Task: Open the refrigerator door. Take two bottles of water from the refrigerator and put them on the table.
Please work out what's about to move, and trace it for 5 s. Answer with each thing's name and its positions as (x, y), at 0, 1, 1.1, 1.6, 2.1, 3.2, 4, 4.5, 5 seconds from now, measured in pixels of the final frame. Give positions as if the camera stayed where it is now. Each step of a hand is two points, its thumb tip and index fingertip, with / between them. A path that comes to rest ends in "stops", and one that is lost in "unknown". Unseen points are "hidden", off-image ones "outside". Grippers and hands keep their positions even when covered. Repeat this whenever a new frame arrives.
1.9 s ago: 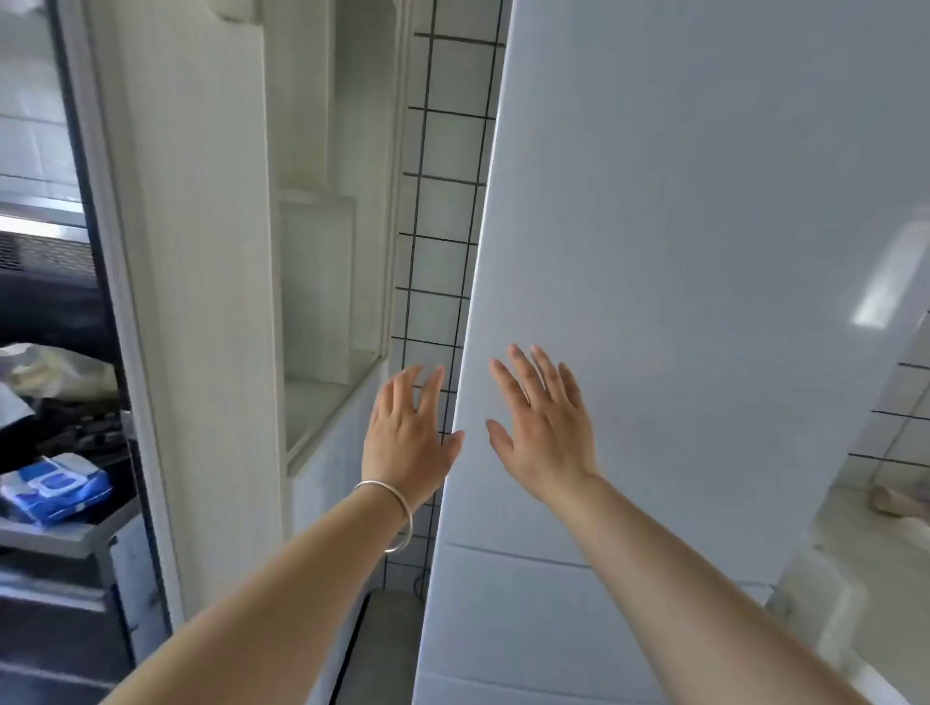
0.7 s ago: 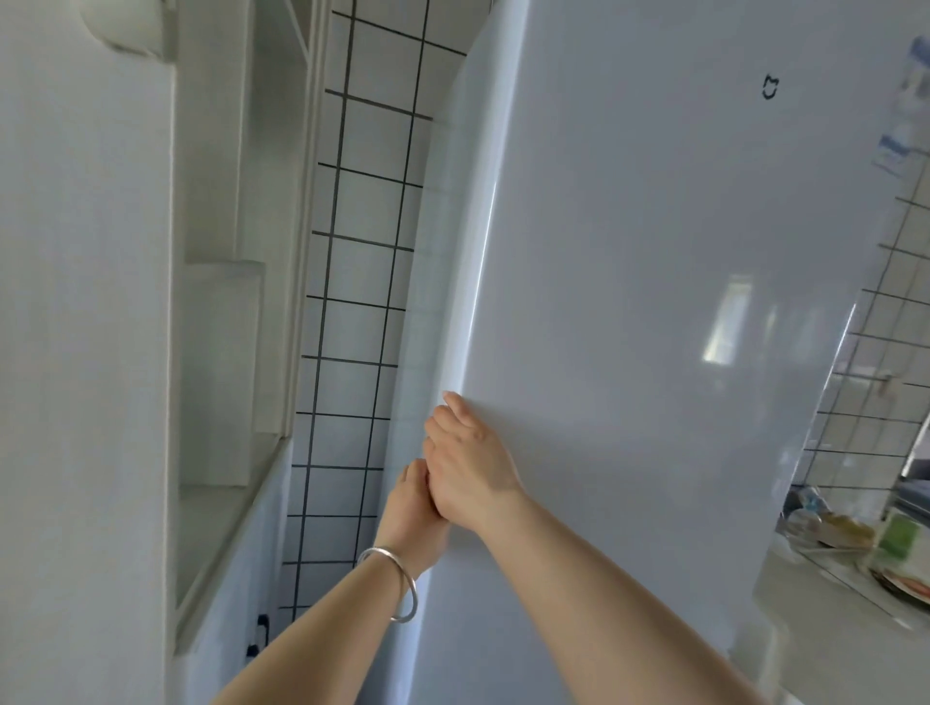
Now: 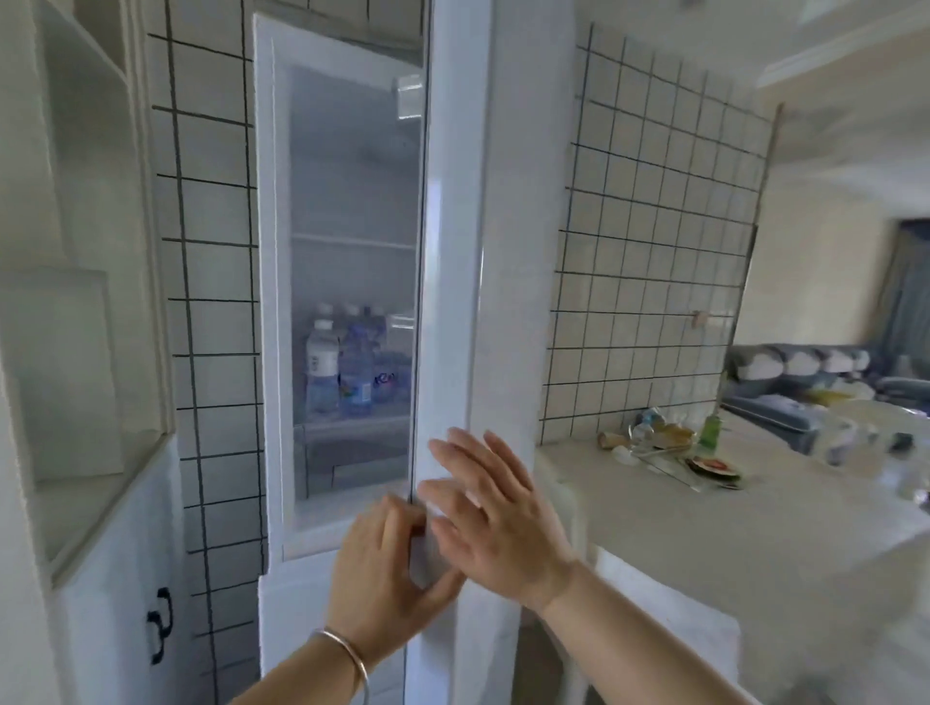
white refrigerator door: (487, 349) (632, 334) (630, 333) (636, 347) (633, 347) (650, 324) stops
left hand: (459, 560)/(428, 526) (751, 515)/(794, 476) (757, 513)/(797, 475) (796, 472)/(845, 444) (770, 499)/(817, 468) (391, 439)/(394, 421) (350, 382)/(319, 360) (346, 364)/(322, 368) (342, 365)/(326, 364)
right hand: (436, 500)/(427, 479) (816, 478)/(905, 457) (823, 482)/(901, 455) (812, 469)/(859, 460) (819, 467)/(879, 444) (478, 468)/(482, 447) (362, 378)/(382, 363) (347, 372)/(364, 363) (348, 372)/(364, 359)

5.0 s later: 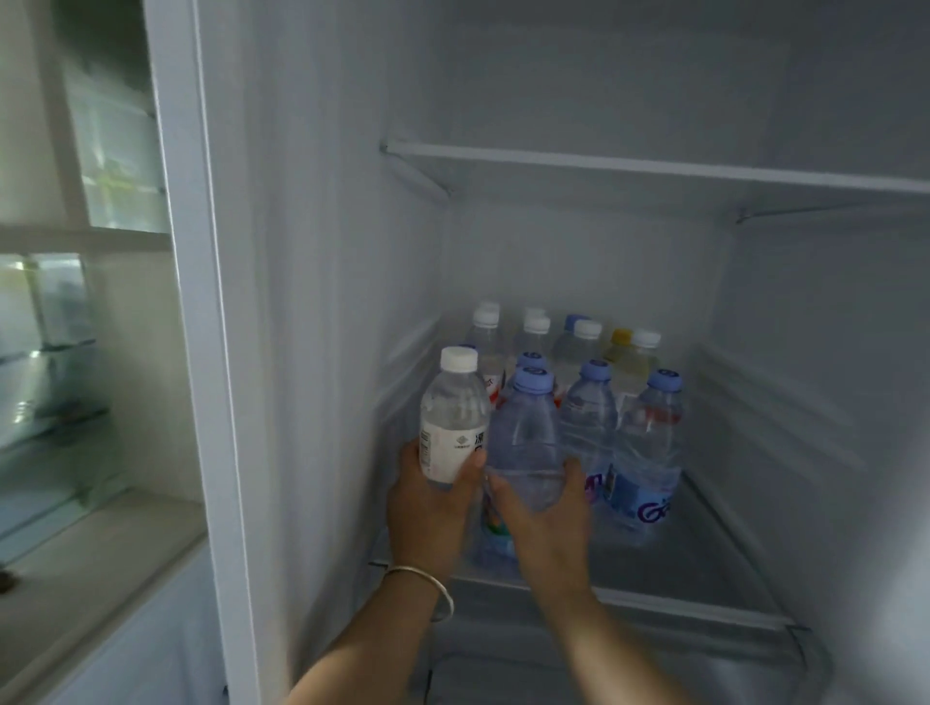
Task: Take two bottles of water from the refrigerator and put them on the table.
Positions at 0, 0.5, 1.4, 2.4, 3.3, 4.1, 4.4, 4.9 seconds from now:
white-capped water bottle: (453, 439) (432, 642) hidden hidden hidden outside outside outside
blue-capped water bottle: (523, 458) outside hidden hidden hidden outside outside outside
left hand: (480, 452)/(450, 442) outside/(463, 600) unknown
right hand: (487, 475)/(529, 446) outside/(603, 646) unknown

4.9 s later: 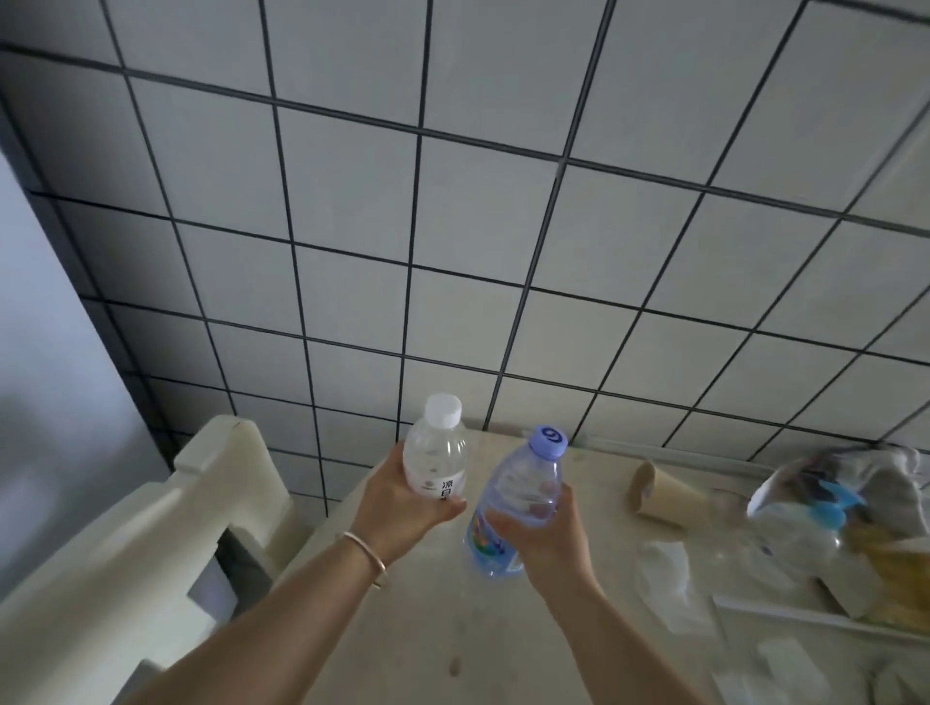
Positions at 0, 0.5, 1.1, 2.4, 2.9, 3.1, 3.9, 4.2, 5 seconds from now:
white-capped water bottle: (434, 472) (430, 476) (423, 481) (397, 628) (397, 628) (397, 628) hidden hidden hidden
blue-capped water bottle: (516, 504) (489, 506) (491, 511) (487, 693) (487, 693) (487, 693) hidden hidden hidden
left hand: (468, 503)/(441, 459) (451, 508)/(430, 457) (453, 520)/(410, 452) unknown
right hand: (482, 518)/(509, 487) (470, 529)/(477, 504) (470, 542)/(521, 484) unknown

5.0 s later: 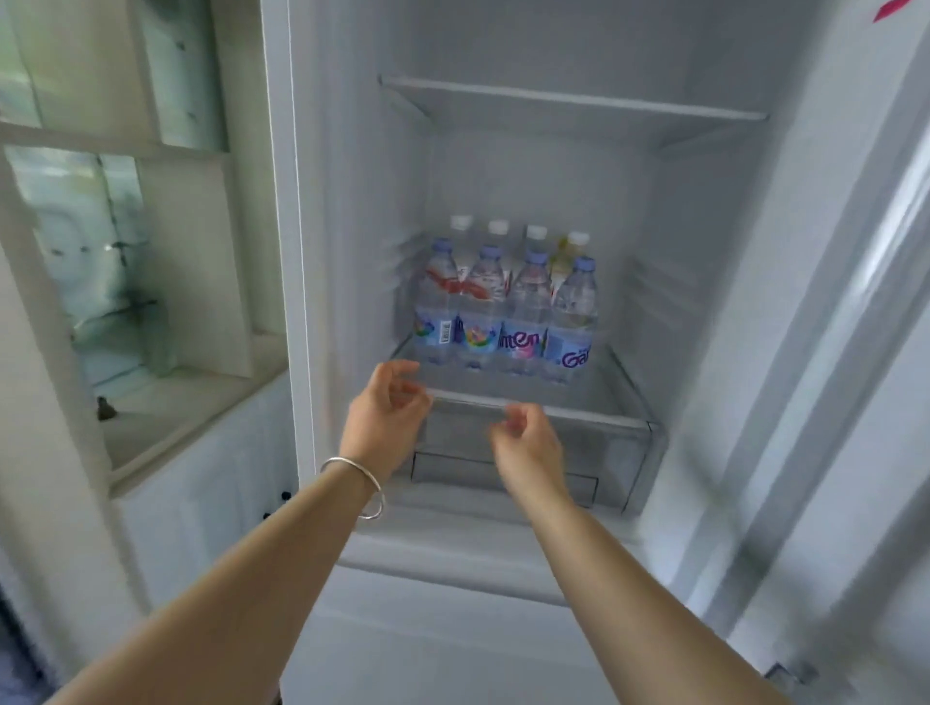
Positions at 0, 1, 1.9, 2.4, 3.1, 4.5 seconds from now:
blue-capped water bottle: (436, 302) (437, 292) (428, 289) (468, 329) hidden hidden
blue-capped water bottle: (481, 308) (478, 308) (482, 292) (567, 370) hidden hidden
left hand: (425, 395)/(420, 369) (467, 287)/(435, 282) (457, 288)/(426, 279) (497, 339)/(481, 300) unknown
right hand: (493, 424)/(502, 406) (468, 271)/(495, 255) (456, 284)/(486, 263) (525, 343)/(586, 330) unknown

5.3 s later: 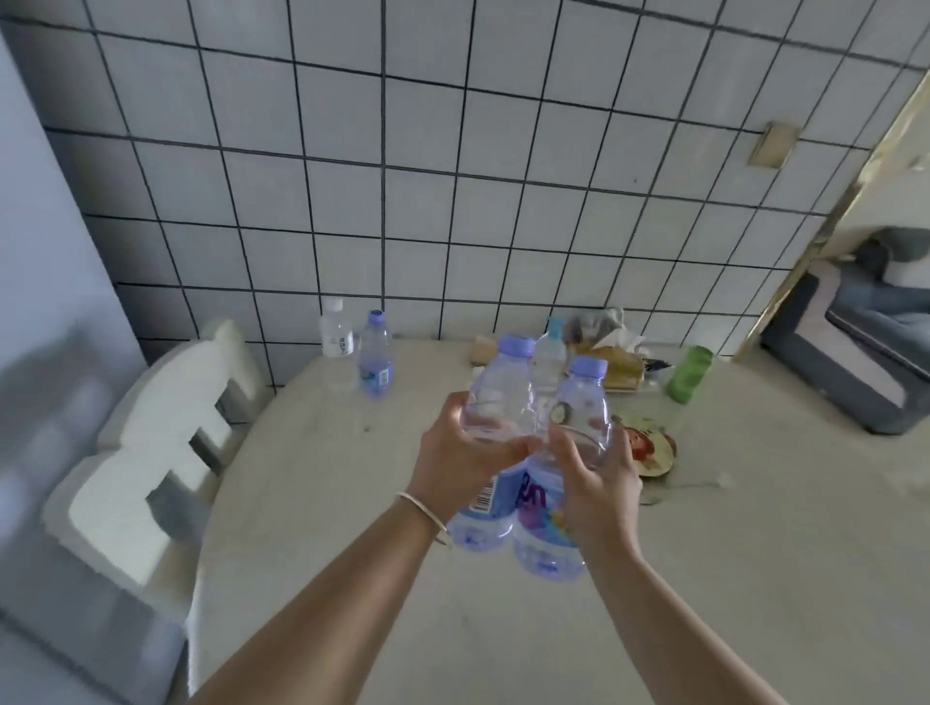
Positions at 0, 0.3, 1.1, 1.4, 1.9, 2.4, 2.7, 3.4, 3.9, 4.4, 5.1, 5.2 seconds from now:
blue-capped water bottle: (494, 443) (446, 361) (427, 340) (430, 346) (424, 349) (424, 352) (424, 352) (424, 352) (424, 352) (424, 352) hidden hidden
blue-capped water bottle: (565, 468) (496, 381) (461, 346) (464, 353) (463, 354) (463, 357) (463, 357) (463, 357) (463, 357) (463, 357) hidden hidden
left hand: (541, 441)/(492, 403) (480, 356)/(450, 338) (447, 345)/(419, 332) (448, 352)/(422, 339) (445, 356)/(424, 343) (446, 358)/(430, 347) (472, 362)/(450, 339) (487, 700)/(437, 608) unknown
right hand: (548, 425)/(573, 430) (478, 351)/(499, 355) (442, 341)/(466, 331) (446, 350)/(469, 339) (445, 352)/(466, 340) (462, 346)/(480, 335) (488, 359)/(504, 342) outside/(597, 620) unknown

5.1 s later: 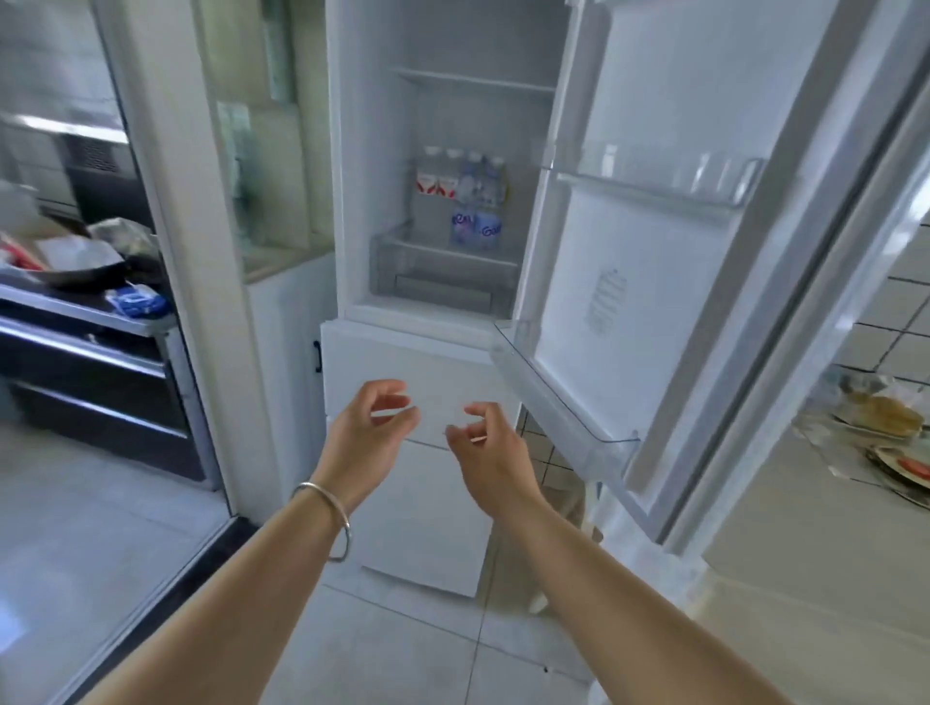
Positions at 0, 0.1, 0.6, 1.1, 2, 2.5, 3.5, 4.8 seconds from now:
blue-capped water bottle: (465, 211) (465, 211) (465, 211) (465, 211) (468, 208) (461, 194) (460, 249) outside
blue-capped water bottle: (488, 214) (488, 214) (488, 214) (488, 214) (495, 215) (487, 197) (479, 259) outside
left hand: (420, 407)/(411, 384) (384, 372)/(378, 352) (390, 291)/(387, 278) (420, 224)/(419, 218) (477, 212)/(473, 203) (470, 194)/(458, 183) (451, 238)/(471, 237) outside
right hand: (450, 421)/(461, 402) (414, 385)/(426, 373) (416, 286)/(423, 283) (461, 215)/(467, 214) (484, 215)/(487, 219) (472, 194)/(489, 192) (472, 251)/(498, 247) outside

